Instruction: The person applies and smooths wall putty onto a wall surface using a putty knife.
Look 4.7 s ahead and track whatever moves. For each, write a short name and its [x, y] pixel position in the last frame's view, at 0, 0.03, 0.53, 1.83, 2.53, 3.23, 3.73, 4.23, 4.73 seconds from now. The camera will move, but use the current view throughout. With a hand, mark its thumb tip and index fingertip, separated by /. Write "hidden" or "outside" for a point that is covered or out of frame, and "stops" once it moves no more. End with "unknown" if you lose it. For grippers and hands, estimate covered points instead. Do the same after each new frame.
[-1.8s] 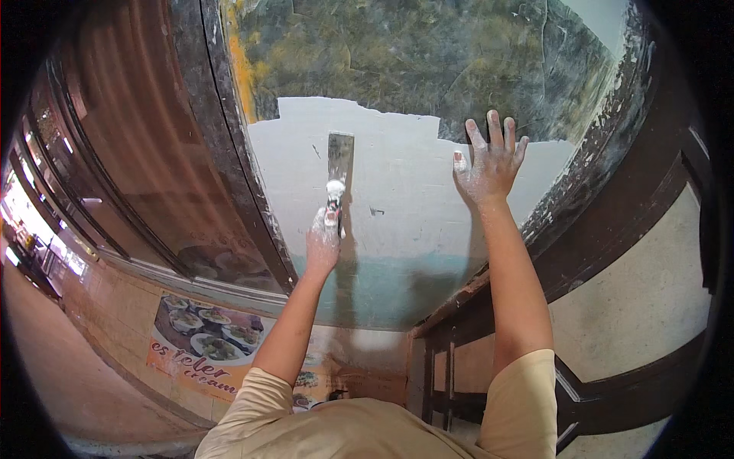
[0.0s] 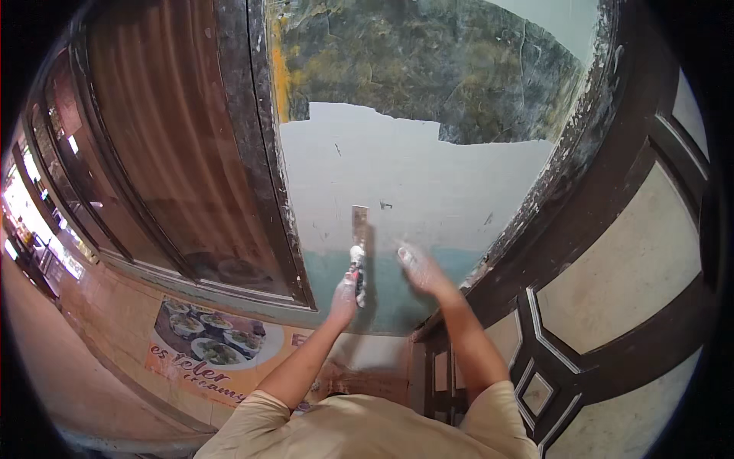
metal putty knife: [358, 250] [370, 252] [442, 211] [423, 222] [405, 253] [422, 237] [438, 253] [465, 228] [487, 203]
left hand: [348, 271]/[363, 283] [356, 274]/[370, 287] [365, 177]/[380, 152] [357, 158]/[376, 133] [357, 158]/[374, 134] [357, 157]/[374, 132] [352, 159]/[368, 135] [357, 156]/[373, 131] [360, 158]/[371, 127]
right hand: [399, 254]/[400, 236] [394, 262]/[392, 248] [441, 235]/[447, 231] [414, 240]/[414, 245] [402, 261]/[398, 265] [419, 249]/[413, 253] [435, 259]/[426, 263] [459, 239]/[458, 244] [484, 216]/[482, 224]

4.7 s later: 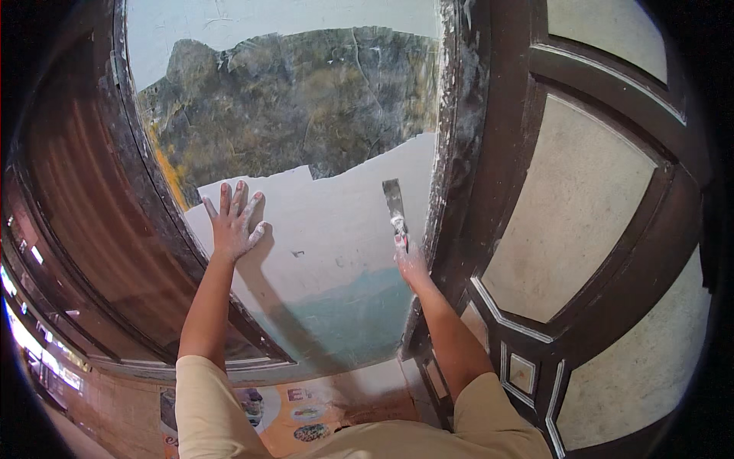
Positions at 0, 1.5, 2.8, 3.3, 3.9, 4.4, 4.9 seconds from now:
metal putty knife: [397, 219] [369, 249] [362, 224] [367, 242] [357, 222] [349, 230] [354, 231]
left hand: [263, 224]/[261, 194] [295, 213]/[288, 182] [295, 213]/[288, 183] [311, 220]/[287, 182] stops
right hand: [397, 233]/[400, 239] [366, 261]/[371, 261] [362, 248]/[367, 253] [369, 258]/[368, 264] [362, 246]/[363, 252] [352, 253]/[357, 260] [356, 250]/[360, 260]

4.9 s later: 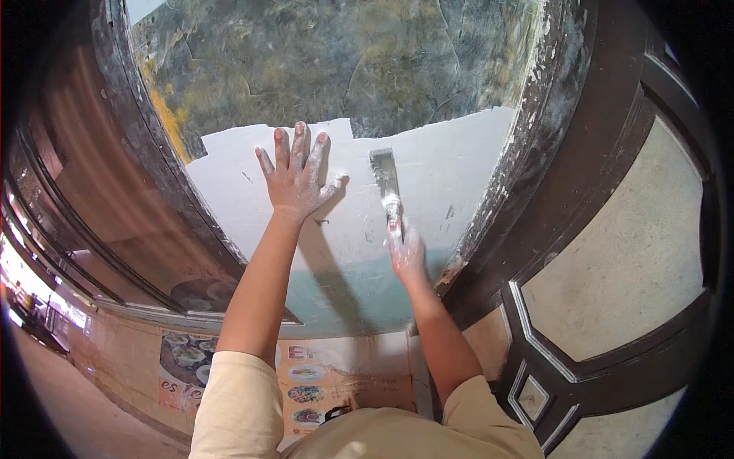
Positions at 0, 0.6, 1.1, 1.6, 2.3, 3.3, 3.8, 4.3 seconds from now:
metal putty knife: [391, 201] [416, 184] [423, 219] [432, 252] [458, 204] [456, 232] [459, 230] [463, 221]
right hand: [390, 225]/[392, 236] [412, 214]/[413, 222] [425, 237]/[424, 242] [421, 263]/[419, 266] [455, 226]/[451, 228] [447, 245]/[445, 240] [446, 240]/[446, 233] [460, 234]/[457, 229]

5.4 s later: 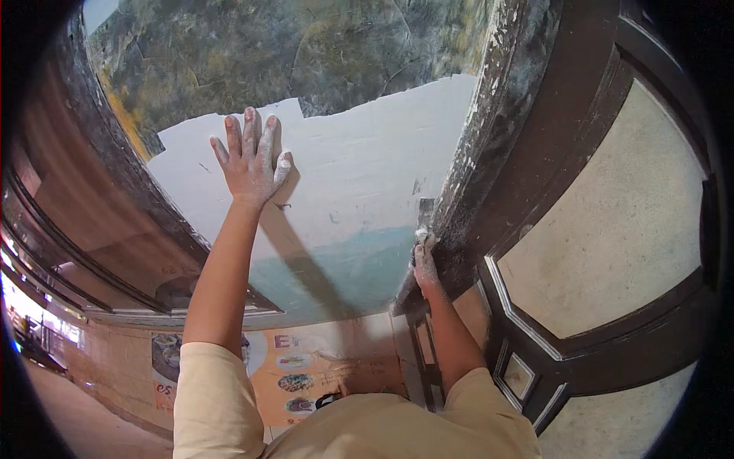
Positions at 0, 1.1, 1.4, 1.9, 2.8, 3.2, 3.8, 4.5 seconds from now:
metal putty knife: [422, 231] [399, 240] [399, 189] [383, 186] [379, 258] [371, 225] [216, 233] [203, 213]
right hand: [422, 241]/[415, 244] [399, 251]/[392, 259] [397, 212]/[393, 221] [381, 211]/[379, 221] [383, 273]/[380, 280] [361, 258]/[369, 256] [342, 199]/[342, 177] [293, 94]/[277, 59]

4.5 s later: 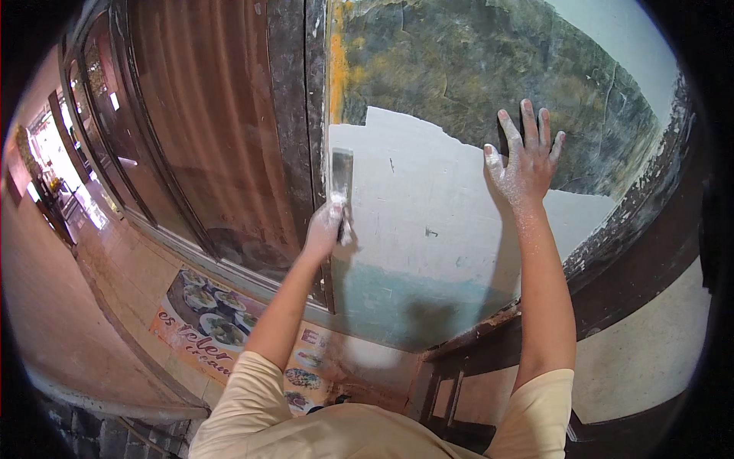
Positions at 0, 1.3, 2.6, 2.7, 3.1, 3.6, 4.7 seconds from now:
metal putty knife: [339, 196] [338, 270] [342, 295] [341, 288] [342, 287] [336, 282] [354, 286]
left hand: [337, 204]/[344, 214] [336, 274]/[341, 281] [343, 297]/[345, 302] [343, 291]/[344, 295] [342, 291]/[346, 292] [335, 285]/[340, 287] [350, 291]/[350, 292]
right hand: [491, 146]/[499, 111] [503, 155]/[510, 121] stops

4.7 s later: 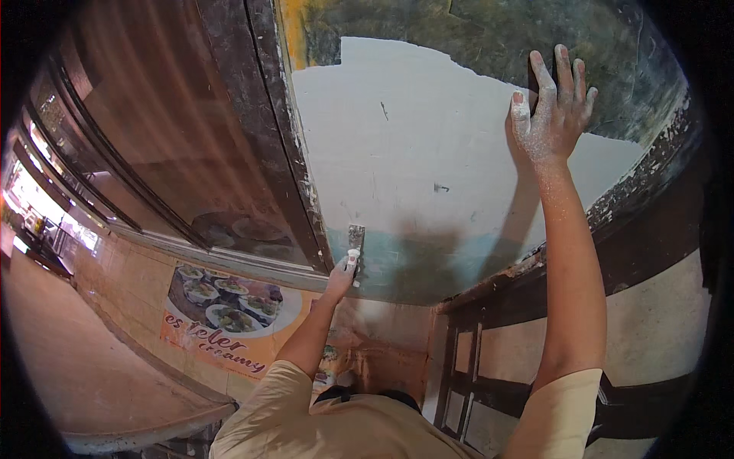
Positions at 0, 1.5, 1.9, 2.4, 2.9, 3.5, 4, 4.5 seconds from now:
metal putty knife: [353, 252] [349, 196] [334, 142] [346, 124] [368, 96] [315, 129] [309, 137] [313, 125]
left hand: [350, 259]/[350, 259] [346, 210]/[342, 212] [332, 169]/[329, 177] [345, 154]/[342, 163] [364, 132]/[358, 135] [314, 155]/[321, 162] [311, 162]/[318, 174] [311, 150]/[317, 168]

